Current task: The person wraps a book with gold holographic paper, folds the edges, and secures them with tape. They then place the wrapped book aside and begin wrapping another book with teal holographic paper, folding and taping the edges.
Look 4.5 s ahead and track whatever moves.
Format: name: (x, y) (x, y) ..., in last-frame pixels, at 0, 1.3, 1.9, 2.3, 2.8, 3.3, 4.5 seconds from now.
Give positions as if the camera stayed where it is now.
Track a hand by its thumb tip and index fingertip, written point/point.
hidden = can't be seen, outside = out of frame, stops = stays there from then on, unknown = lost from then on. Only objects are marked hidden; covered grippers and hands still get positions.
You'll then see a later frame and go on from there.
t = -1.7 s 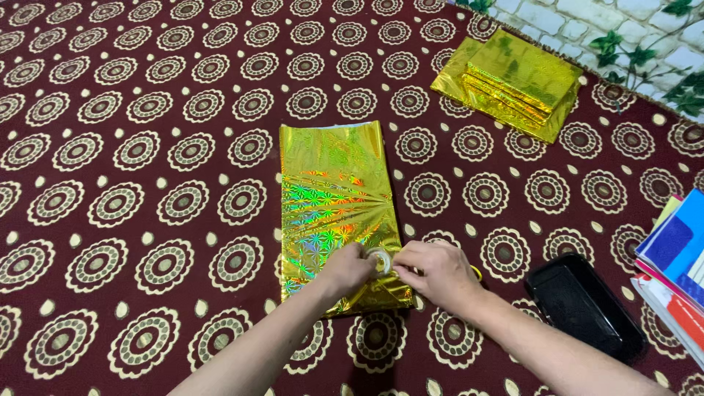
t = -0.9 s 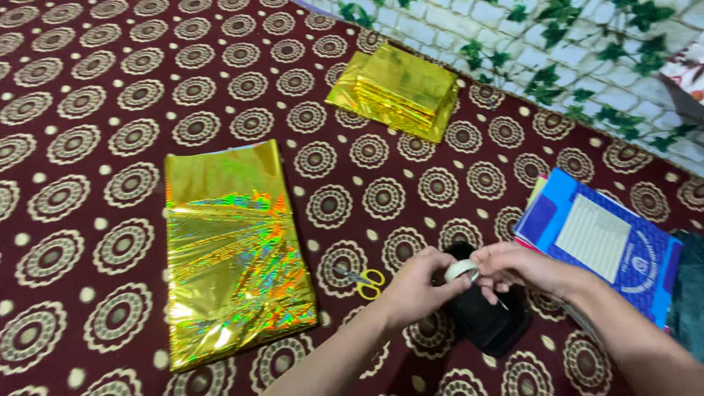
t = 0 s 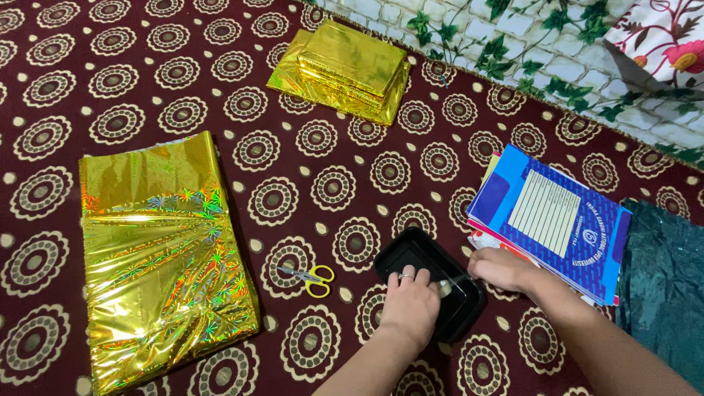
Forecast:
book wrapped in gold holographic paper: (165, 262) (156, 278) (176, 298) (104, 301) (97, 340) (200, 291) (203, 282)
roll of clear tape: (442, 288) (384, 343) stops
left hand: (424, 310)/(428, 291) (128, 314)/(96, 317) (137, 314)/(130, 321) (105, 308)/(121, 308) (205, 311)/(209, 304) (147, 333)/(123, 322) (163, 346)/(159, 355)
right hand: (473, 272)/(473, 276) (227, 271)/(252, 243) (249, 270)/(268, 261) (238, 229)/(275, 201) (242, 247)/(263, 248) (282, 260)/(308, 258) (305, 288)/(314, 294)

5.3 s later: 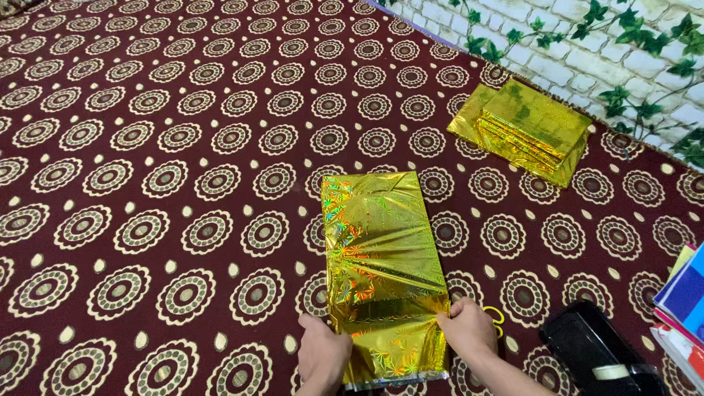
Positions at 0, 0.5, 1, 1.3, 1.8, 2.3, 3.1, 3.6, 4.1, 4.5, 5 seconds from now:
book wrapped in gold holographic paper: (384, 270) (386, 266) (381, 267) (381, 268) (383, 266) (385, 268) (384, 249) (385, 248) (386, 269) (383, 272) (388, 277)
left hand: (344, 338)/(312, 329) (341, 313)/(322, 321) (329, 341)/(339, 322) (316, 338)/(331, 317) (327, 342)/(344, 323) (327, 358)/(340, 346) (346, 335)/(352, 320) (359, 333)/(368, 302) (369, 354)/(377, 320) (373, 325)/(360, 331) (380, 304)/(382, 295)
right hand: (440, 316)/(454, 316) (450, 311)/(459, 318) (462, 329)/(439, 310) (470, 334)/(444, 321) (458, 334)/(442, 318) (465, 334)/(449, 324) (432, 306)/(425, 297) (431, 325)/(409, 309) (431, 343)/(418, 335) (415, 323)/(410, 319) (403, 306)/(402, 301)

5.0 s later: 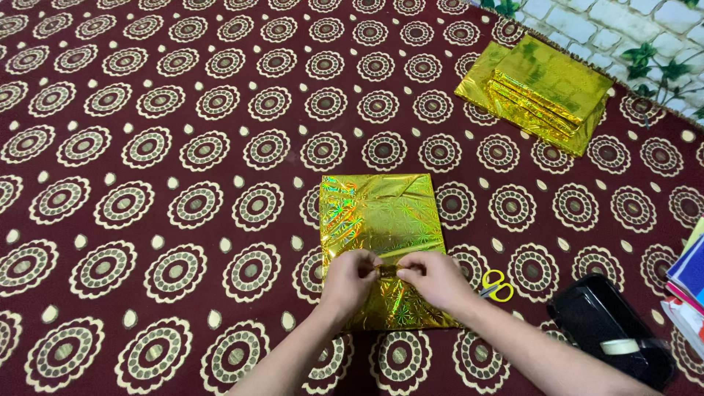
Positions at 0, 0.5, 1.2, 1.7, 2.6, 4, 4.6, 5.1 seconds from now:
roll of clear tape: (619, 346) (619, 346) (619, 346) (619, 346) (621, 344) (628, 294) (570, 261) (403, 247)
black plastic tray: (611, 333) (611, 333) (611, 333) (611, 333) (611, 333) (573, 291) (564, 303) (550, 286)
left hand: (376, 273)/(378, 264) (372, 272)/(367, 264) (376, 358)/(389, 310) (376, 320)/(373, 276) (372, 308)/(378, 269) (380, 310)/(385, 270) (378, 311)/(382, 270) (376, 310)/(376, 269)
right hand: (400, 275)/(399, 270) (397, 283)/(389, 275) (401, 305)/(381, 274) (404, 304)/(385, 271) (625, 352)/(593, 316) (613, 293)/(604, 308) (554, 261)/(537, 265) (410, 248)/(394, 245)

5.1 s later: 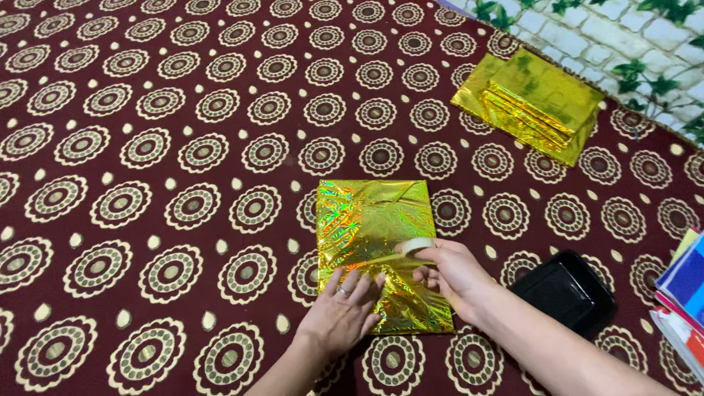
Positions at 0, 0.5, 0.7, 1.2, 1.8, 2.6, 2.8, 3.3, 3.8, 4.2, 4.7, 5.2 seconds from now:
roll of clear tape: (417, 249) (381, 249) (380, 252) (382, 267) (390, 259) (390, 284) (394, 279) (373, 275) (380, 267) (379, 265) (383, 267) (387, 258)
left hand: (382, 315)/(383, 274) (383, 315)/(384, 274) (383, 314)/(387, 272) (385, 314)/(383, 278) (382, 313)/(384, 271) (365, 295)/(376, 272) (374, 291)/(356, 261) (370, 294)/(355, 263) (370, 291)/(360, 270) (374, 288)/(367, 271) (373, 294)/(370, 286) (371, 295)/(370, 283)
right hand: (418, 254)/(402, 250) (393, 250)/(392, 257) (391, 253)/(388, 264) (388, 250)/(396, 275) (396, 240)/(394, 258) (389, 275)/(387, 291) (393, 273)/(390, 288) (379, 267)/(379, 283) (385, 258)/(384, 273) (383, 253)/(382, 269) (388, 285)/(390, 267) (381, 269)/(392, 259)

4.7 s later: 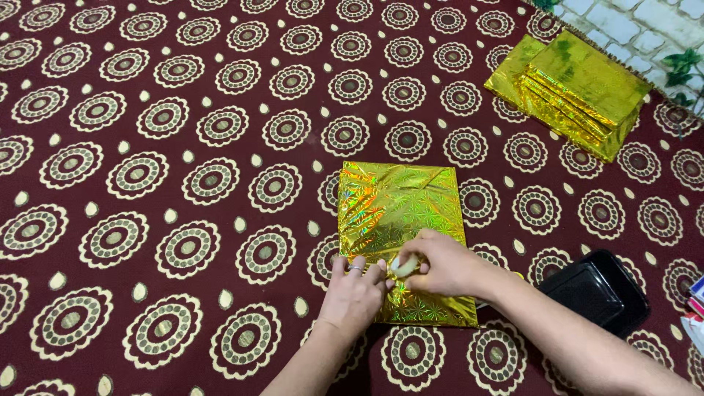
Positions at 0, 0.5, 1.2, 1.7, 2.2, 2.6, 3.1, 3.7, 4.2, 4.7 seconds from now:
book wrapped in gold holographic paper: (404, 242) (403, 240) (404, 240) (400, 246) (393, 247) (405, 250) (393, 253) stops
roll of clear tape: (405, 264) (411, 256) (421, 255) (416, 259) (424, 256) (430, 253) (437, 250) hidden hidden (412, 235)
yellow-handled scissors: (515, 280) (515, 280) (515, 280) (515, 280) (515, 280) (515, 280) (515, 280) (515, 280) (515, 280) (541, 310)
left hand: (386, 289)/(383, 281) (384, 290)/(383, 278) (390, 290)/(383, 272) (396, 292)/(403, 259) (395, 286)/(411, 252) (389, 286)/(418, 255) (386, 288)/(420, 250) (432, 236)/(423, 236) (425, 242)/(416, 236) (423, 239)/(413, 241)
right hand: (404, 281)/(406, 262) (398, 265)/(409, 254) (437, 262)/(413, 261) (434, 266)/(411, 259) (454, 257)/(418, 244) (462, 271)/(424, 243) (428, 255)/(435, 247) (445, 255)/(431, 225) (474, 271)/(473, 260) (515, 310)/(500, 299)

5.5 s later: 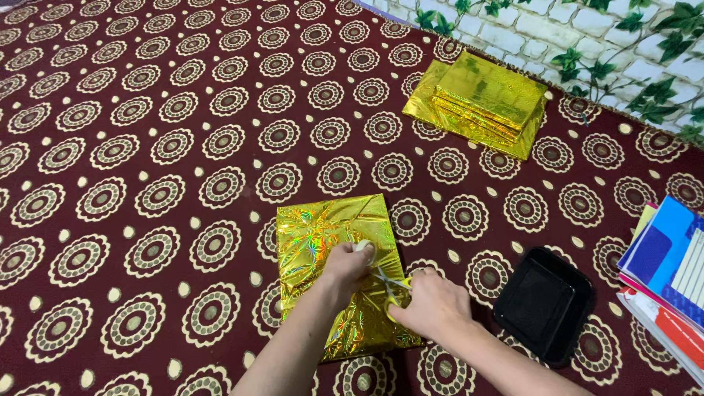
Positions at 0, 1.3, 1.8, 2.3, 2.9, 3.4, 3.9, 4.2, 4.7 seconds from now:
book wrapped in gold holographic paper: (343, 277) (343, 277) (343, 277) (343, 277) (343, 277) (343, 277) (343, 277) (343, 277) (323, 281)
roll of clear tape: (362, 249) (371, 244) (391, 251) (446, 261) (509, 264) (503, 262) (514, 274) stops
yellow-handled scissors: (391, 285) (435, 282) (426, 285) stops
left hand: (372, 247)/(368, 251) (366, 240)/(371, 254) (386, 242)/(391, 254) (440, 268)/(428, 254) (515, 260)/(511, 263) (510, 254)/(509, 260) (495, 240)/(482, 239) (366, 291)/(349, 255) (294, 274)/(259, 264)
right hand: (391, 310)/(421, 289) (440, 294)/(457, 295) (415, 278)/(410, 240) (470, 258)/(464, 258) (521, 257)/(526, 259) (525, 252)/(528, 253) (526, 232)/(531, 221) (362, 284)/(355, 253) (348, 263)/(377, 236)

